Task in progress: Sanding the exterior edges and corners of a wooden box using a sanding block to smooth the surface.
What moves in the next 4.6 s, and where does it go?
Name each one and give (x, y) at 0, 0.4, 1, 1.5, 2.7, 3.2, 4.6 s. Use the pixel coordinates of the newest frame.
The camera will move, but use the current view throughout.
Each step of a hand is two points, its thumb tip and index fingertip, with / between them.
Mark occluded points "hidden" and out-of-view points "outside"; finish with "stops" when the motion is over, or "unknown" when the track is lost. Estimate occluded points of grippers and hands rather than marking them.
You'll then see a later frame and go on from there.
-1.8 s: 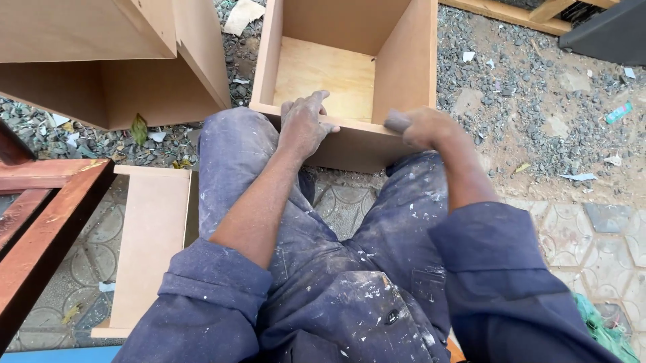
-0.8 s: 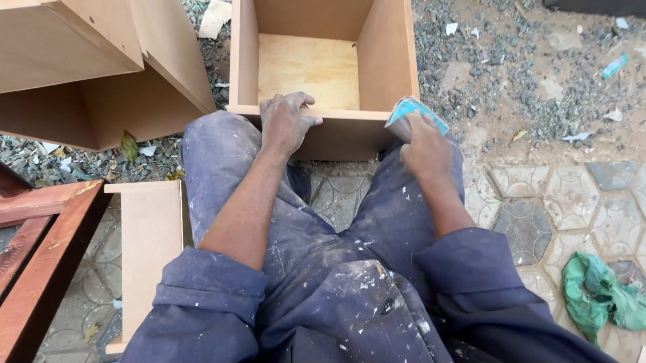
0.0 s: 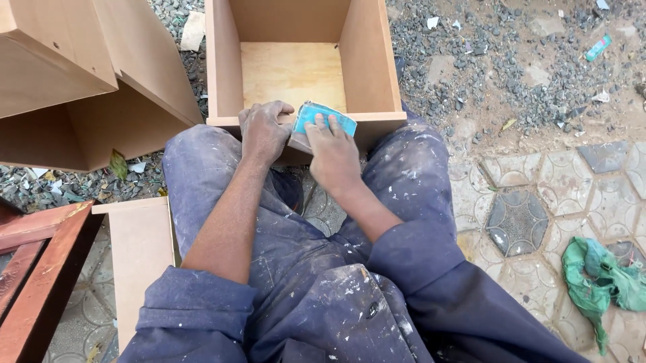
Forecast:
blue and brown sandpaper sanding block: (323, 125) (345, 121) (323, 123) (361, 124) (350, 135) (372, 117) (365, 117)
left hand: (294, 125)/(292, 112) (301, 129)/(292, 114) (298, 124)/(292, 112) (306, 116)/(299, 108) (320, 135)/(330, 132) (291, 127)/(279, 119) (299, 127)/(286, 122)
right hand: (327, 151)/(306, 126) (347, 142)/(335, 122) (328, 145)/(311, 126) (367, 157)/(362, 135) (347, 164)/(357, 124) (363, 131)/(378, 120) (357, 138)/(368, 128)

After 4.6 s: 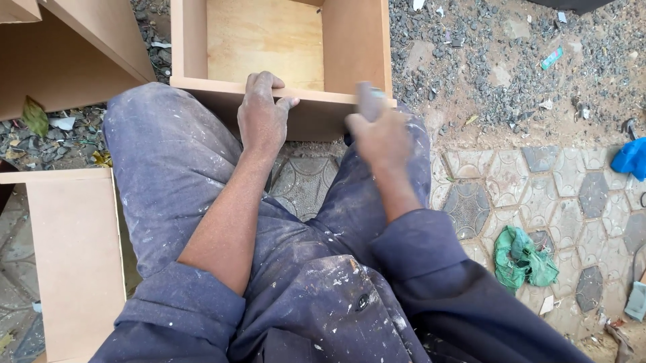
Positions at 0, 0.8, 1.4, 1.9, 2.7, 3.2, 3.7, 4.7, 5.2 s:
blue and brown sandpaper sanding block: (369, 103) (358, 104) (359, 102) (336, 103) (352, 103) (371, 104) (414, 110) (416, 103) (360, 106)
right hand: (359, 125)/(369, 115) (346, 125)/(356, 114) (345, 124)/(355, 112) (322, 127)/(336, 109) (337, 122)/(363, 95) (354, 122)/(371, 109) (409, 94)/(410, 107) (414, 84)/(407, 101) (332, 123)/(383, 98)

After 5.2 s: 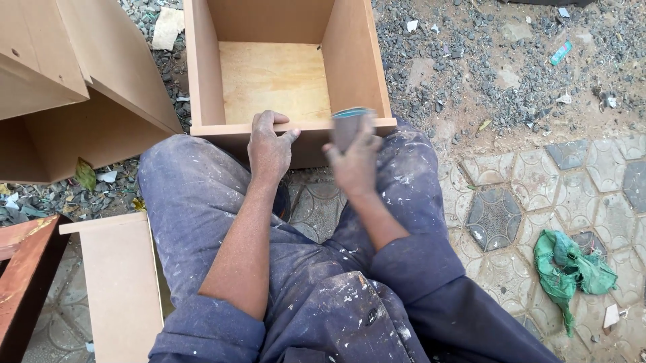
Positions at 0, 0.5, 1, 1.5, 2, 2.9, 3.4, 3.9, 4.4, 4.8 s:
blue and brown sandpaper sanding block: (350, 128) (351, 126) (369, 124) (382, 124) (354, 129) (335, 129) (384, 121) (326, 121) (271, 131) (361, 121)
left hand: (296, 134)/(285, 125) (296, 132)/(285, 123) (296, 133)/(284, 125) (297, 133)/(285, 124) (296, 131)/(284, 123) (272, 114)/(274, 110) (273, 117)/(262, 113) (268, 108)/(262, 110) (245, 93)/(248, 107) (260, 103)/(263, 112)
right hand: (326, 147)/(370, 118) (336, 149)/(358, 120) (356, 147)/(372, 134) (369, 143)/(387, 123) (341, 153)/(369, 119) (336, 158)/(338, 125) (401, 130)/(392, 117) (346, 125)/(336, 125) (299, 137)/(284, 131) (372, 139)/(371, 123)

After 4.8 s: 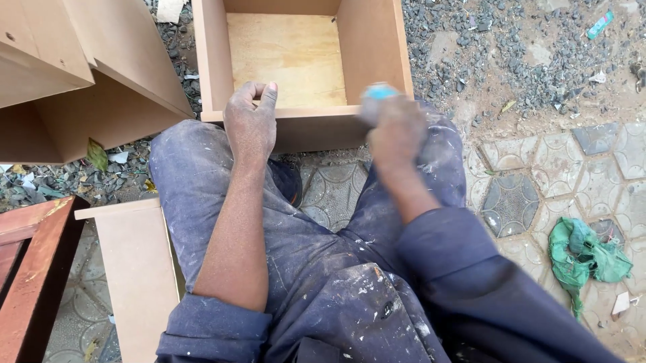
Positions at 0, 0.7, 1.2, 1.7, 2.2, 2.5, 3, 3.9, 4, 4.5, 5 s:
blue and brown sandpaper sanding block: (378, 105) (412, 117) (400, 115) (405, 114) (423, 107) (383, 104) (402, 97) (350, 118) (406, 110) (341, 118) (305, 125)
left hand: (270, 85)/(274, 96) (297, 125)/(290, 112) (297, 125)/(291, 115) (297, 125)/(293, 118) (296, 124)/(291, 116) (298, 122)/(291, 113) (297, 120)/(293, 113) (288, 108)/(294, 117) (289, 108)/(294, 117) (277, 88)/(291, 108) (268, 88)/(282, 104)
right hand: (390, 124)/(390, 107) (420, 145)/(418, 111) (417, 132)/(406, 111) (419, 131)/(409, 111) (439, 125)/(431, 109) (376, 134)/(393, 100) (384, 122)/(417, 90) (363, 138)/(348, 118) (416, 138)/(408, 118) (350, 135)/(331, 119) (320, 139)/(301, 125)

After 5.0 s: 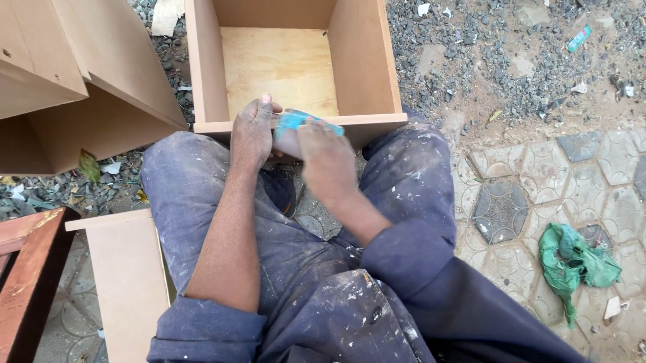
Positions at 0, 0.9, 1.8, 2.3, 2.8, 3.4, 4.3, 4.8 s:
blue and brown sandpaper sanding block: (301, 132) (412, 115) (435, 129) (427, 125) (415, 121) (408, 120) (372, 133) (348, 112)
left hand: (264, 97)/(278, 112) (278, 101)/(281, 115) (384, 154)/(393, 128) (342, 168)/(349, 128) (349, 157)/(328, 116) (347, 157)/(333, 117) (249, 105)/(216, 80) (242, 128)/(249, 124)
right hand: (315, 146)/(297, 132) (408, 141)/(419, 114) (432, 130)/(441, 113) (416, 127)/(427, 114) (398, 129)/(414, 121) (392, 128)/(408, 123) (383, 153)/(372, 125) (364, 127)/(345, 111)

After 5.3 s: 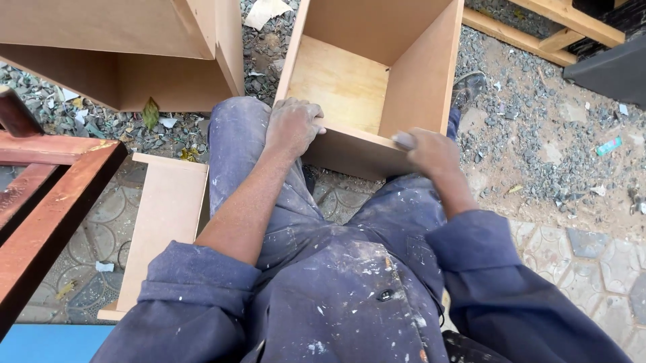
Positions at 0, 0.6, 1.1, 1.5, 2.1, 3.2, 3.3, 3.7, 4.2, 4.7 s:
blue and brown sandpaper sanding block: (405, 141) (417, 153) (379, 136) (395, 141) (386, 146) (361, 137) (333, 121) (406, 155) (373, 141) (328, 126)
left hand: (320, 129)/(320, 122) (322, 125)/(317, 120) (328, 109)/(319, 119) (318, 126)/(314, 114) (303, 121)/(277, 101) (311, 115)/(308, 105) (303, 114)/(298, 98) (290, 118)/(280, 109) (282, 111)/(287, 116) (281, 113)/(285, 119)
right hand: (422, 154)/(409, 140) (406, 179)/(418, 147) (355, 161)/(351, 144) (381, 166)/(396, 136) (386, 169)/(375, 143) (360, 159)/(349, 134) (329, 156)/(317, 118) (401, 180)/(398, 147) (373, 167)/(362, 137) (330, 149)/(313, 123)

